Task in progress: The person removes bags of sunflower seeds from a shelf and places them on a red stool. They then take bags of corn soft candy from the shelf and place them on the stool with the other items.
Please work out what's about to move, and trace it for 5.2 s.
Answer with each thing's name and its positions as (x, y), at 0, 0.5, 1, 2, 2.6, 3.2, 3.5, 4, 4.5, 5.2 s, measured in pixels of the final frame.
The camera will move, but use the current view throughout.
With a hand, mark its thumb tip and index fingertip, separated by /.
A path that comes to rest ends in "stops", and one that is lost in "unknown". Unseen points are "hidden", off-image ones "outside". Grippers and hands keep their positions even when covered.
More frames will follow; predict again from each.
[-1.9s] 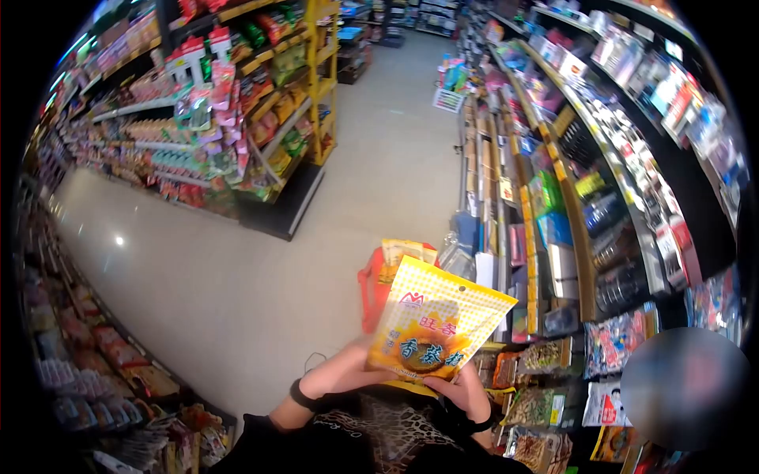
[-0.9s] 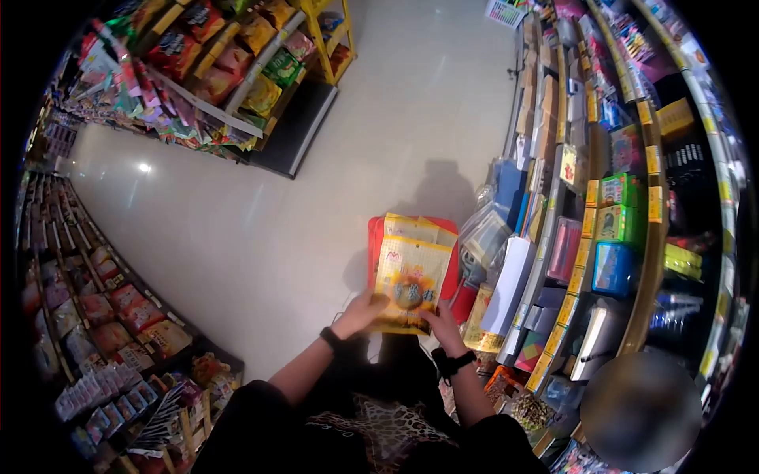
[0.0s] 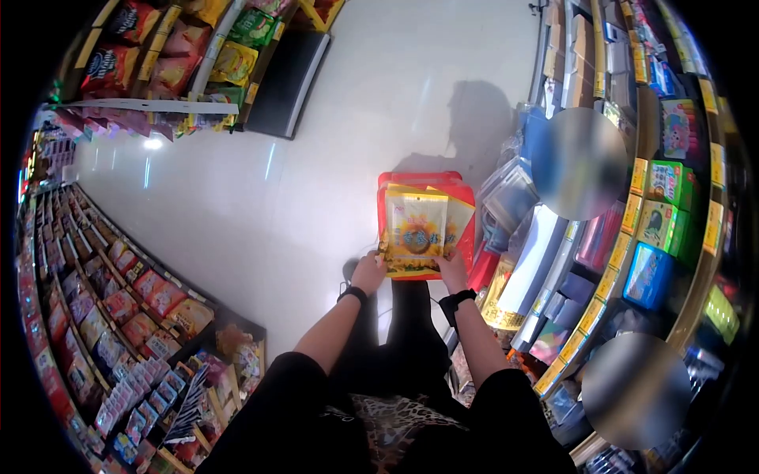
left hand: (383, 265)/(375, 250) (323, 319)/(328, 306) (359, 419)/(370, 412) outside outside outside outside outside outside outside
right hand: (433, 255)/(447, 250) (432, 336)/(434, 324) (430, 459)/(434, 449) outside outside outside outside outside outside outside

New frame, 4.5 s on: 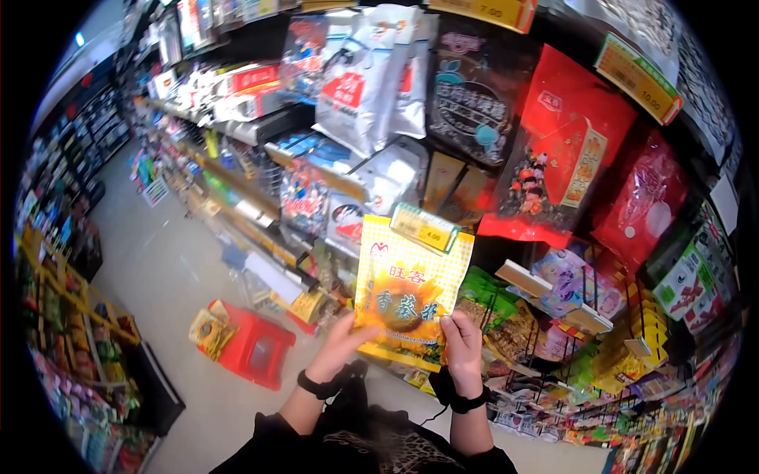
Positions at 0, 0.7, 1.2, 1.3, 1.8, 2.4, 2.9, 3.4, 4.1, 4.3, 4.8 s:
yellow sunflower seed bag: (408, 292) (306, 359) (205, 381) (183, 380) (137, 387) (128, 357) (133, 306) (148, 286) stops
left hand: (376, 330)/(379, 312) (303, 395)/(296, 372) (213, 407)/(200, 385) (194, 406)/(181, 386) (151, 412)/(142, 398) (140, 385)/(133, 375) (141, 331)/(135, 324) (153, 311)/(148, 303) (151, 309)/(146, 301) stops
right hand: (443, 320)/(439, 319) (352, 353)/(359, 335) (219, 349)/(222, 342) (192, 348)/(195, 345) (138, 356)/(138, 348) (129, 325)/(129, 321) (138, 270)/(139, 271) (157, 258)/(155, 255) (153, 257)/(153, 251) stops

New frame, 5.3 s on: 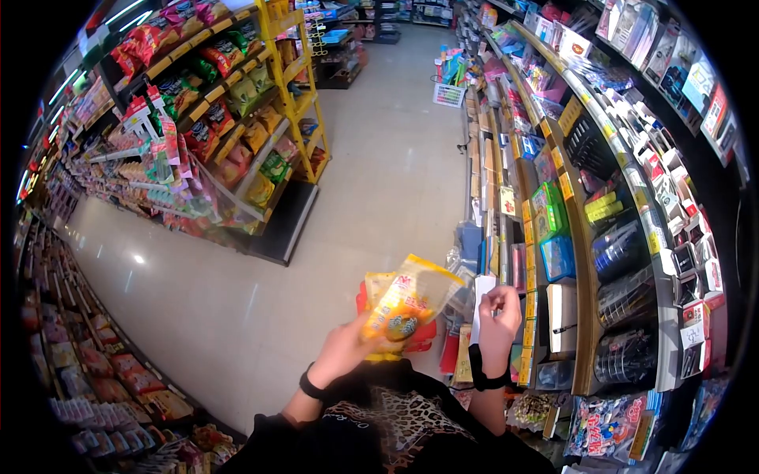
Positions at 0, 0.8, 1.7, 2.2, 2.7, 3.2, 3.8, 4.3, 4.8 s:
yellow sunflower seed bag: (407, 307) (416, 289) (393, 365) outside outside outside outside outside outside
left hand: (380, 339)/(373, 320) (389, 318)/(392, 301) (342, 372)/(367, 363) outside outside outside outside outside outside
right hand: (486, 300)/(491, 297) (436, 331)/(445, 324) (364, 401)/(377, 395) outside outside outside outside outside outside

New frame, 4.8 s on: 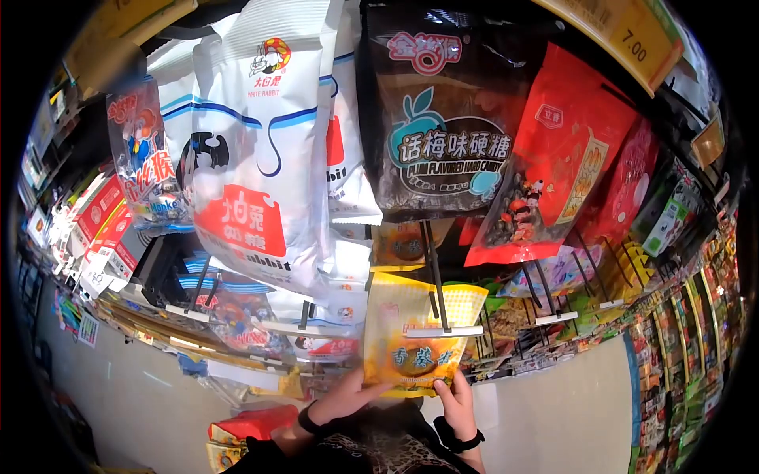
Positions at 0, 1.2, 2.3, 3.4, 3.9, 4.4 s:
yellow sunflower seed bag: (226, 457) (226, 457) (226, 457) (226, 457) (234, 464) outside
yellow sunflower seed bag: (419, 337) (408, 259) stops
left hand: (389, 387)/(390, 371) (433, 445)/(418, 421) outside outside outside outside
right hand: (436, 382)/(437, 367) (471, 414)/(461, 409) outside (215, 453)/(215, 447) (236, 457)/(235, 453) outside

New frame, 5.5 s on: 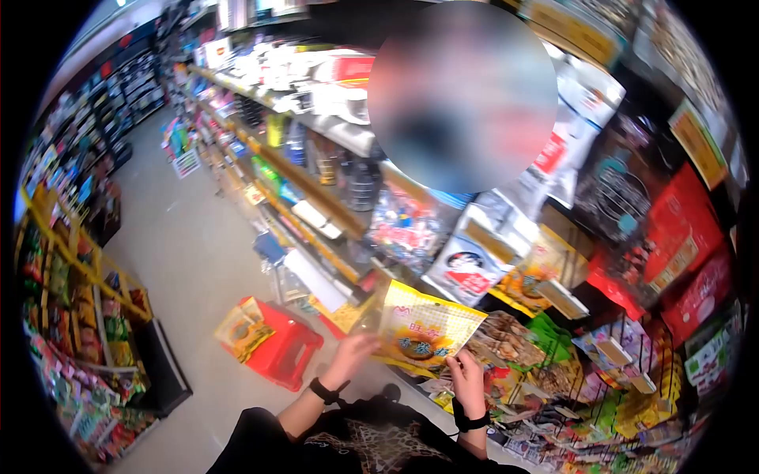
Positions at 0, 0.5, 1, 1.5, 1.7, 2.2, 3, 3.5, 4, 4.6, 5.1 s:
yellow sunflower seed bag: (425, 332) (518, 328) (522, 319) (529, 306) (527, 298) (533, 292) stops
yellow sunflower seed bag: (243, 331) (243, 331) (243, 331) (243, 331) (243, 331) (243, 331) (243, 331) (243, 331) (243, 331) (246, 336) (255, 344)
left hand: (378, 344)/(378, 341) (477, 332)/(476, 328) (482, 318)/(481, 315) (481, 316)/(483, 302) (480, 318)/(483, 295) (409, 339)/(423, 321) (198, 385)/(199, 370) (174, 404)/(171, 392) (186, 345)/(188, 339) (225, 337)/(228, 339) (238, 344)/(245, 349)
right hand: (450, 360)/(451, 360) (536, 355)/(534, 357) (541, 343)/(537, 343) (544, 333)/(539, 337) (541, 328)/(541, 327) (486, 342)/(485, 360) (293, 340)/(310, 341) (219, 336)/(229, 333) (216, 302)/(218, 300) (245, 318)/(248, 317) (249, 333)/(250, 335)

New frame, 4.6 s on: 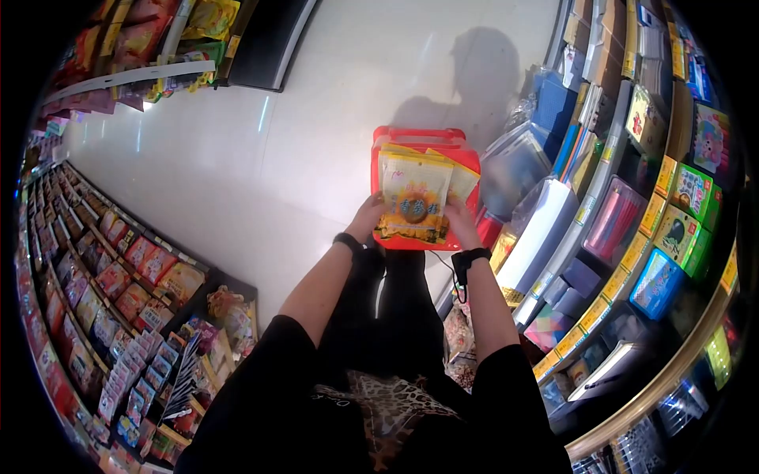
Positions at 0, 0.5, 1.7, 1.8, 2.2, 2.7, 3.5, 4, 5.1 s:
yellow sunflower seed bag: (414, 199) (410, 232) (381, 456) (403, 466) outside outside outside outside outside
left hand: (391, 205)/(390, 192) (394, 240)/(394, 234) (349, 464)/(353, 465) (365, 473)/(374, 473) outside outside outside outside outside
right hand: (443, 207)/(445, 198) (423, 246)/(420, 242) (409, 460)/(408, 457) (422, 463)/(423, 460) outside outside outside outside outside

